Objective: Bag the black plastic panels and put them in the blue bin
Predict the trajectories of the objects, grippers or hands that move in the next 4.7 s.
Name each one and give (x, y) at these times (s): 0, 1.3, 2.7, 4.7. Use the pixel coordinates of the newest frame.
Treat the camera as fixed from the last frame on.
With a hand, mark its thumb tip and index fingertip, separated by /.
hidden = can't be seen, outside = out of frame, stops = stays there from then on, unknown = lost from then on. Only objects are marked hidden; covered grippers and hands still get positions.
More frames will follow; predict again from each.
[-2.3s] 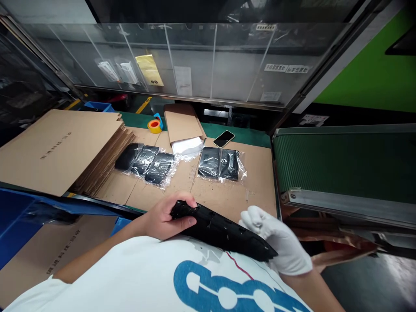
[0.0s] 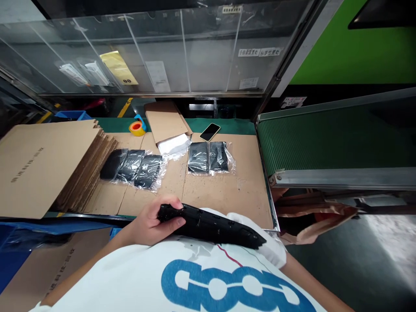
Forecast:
black plastic panel: (212, 227) (205, 222) (206, 209) (207, 219)
left hand: (178, 218)/(177, 208) (179, 210)/(176, 198) (216, 214)/(214, 199) (205, 215)/(204, 216)

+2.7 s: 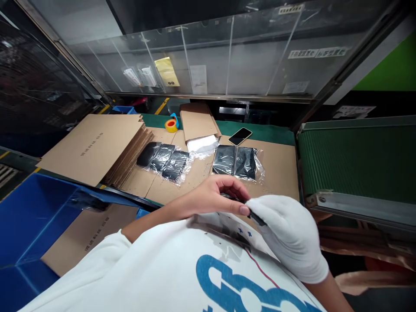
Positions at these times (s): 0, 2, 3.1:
black plastic panel: (239, 208) (238, 219) (235, 206)
left hand: (253, 215)/(250, 200) (237, 215)/(235, 215) unknown
right hand: (252, 211)/(243, 208) (245, 215)/(242, 222) (260, 224)/(250, 218)

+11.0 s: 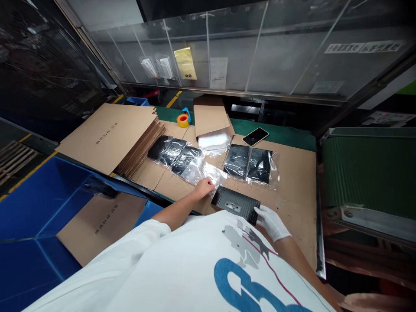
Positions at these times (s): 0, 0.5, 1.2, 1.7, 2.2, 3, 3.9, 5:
black plastic panel: (236, 205) (240, 203) (234, 202) (233, 196) (230, 195) (218, 184) (250, 175) (231, 188)
clear plastic bag: (207, 176) (208, 176) (207, 175) (207, 173) (205, 189) (206, 184) (252, 170) (227, 184)
left hand: (212, 187)/(212, 188) (213, 188)/(217, 186) (207, 192)/(208, 193) (208, 194)/(212, 190) (215, 187)/(219, 180) (246, 188)/(248, 185) (182, 137)/(180, 137) (249, 180)/(245, 183)
right hand: (253, 208)/(252, 207) (259, 204)/(257, 203) (253, 199)/(252, 199) (250, 196)/(251, 197) (240, 199)/(240, 197) (238, 192)/(235, 190) (261, 191)/(259, 189) (248, 192)/(243, 185)

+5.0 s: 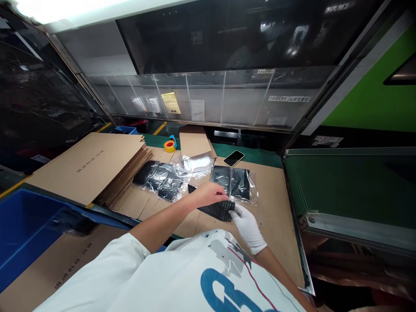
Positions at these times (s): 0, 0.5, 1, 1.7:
black plastic panel: (213, 206) (222, 195) (231, 218) (241, 182)
clear plastic bag: (209, 203) (224, 194) (231, 218) (243, 182)
left hand: (227, 197)/(225, 201) (214, 187)/(218, 189) (229, 204)/(231, 202) (204, 222)/(204, 221)
right hand: (228, 209)/(225, 203) (247, 205)/(266, 178) (234, 207)/(235, 209) (242, 188)/(243, 187)

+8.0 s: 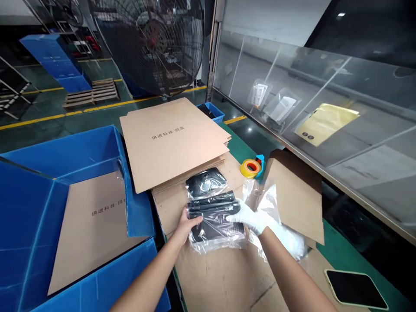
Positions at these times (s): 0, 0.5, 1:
stack of bagged black panels: (214, 217) (212, 249) (213, 189)
left hand: (202, 218)/(192, 205) (193, 267)/(193, 225) (200, 184)/(196, 186)
right hand: (227, 221)/(225, 205) (233, 232)/(225, 244) (222, 182)/(221, 181)

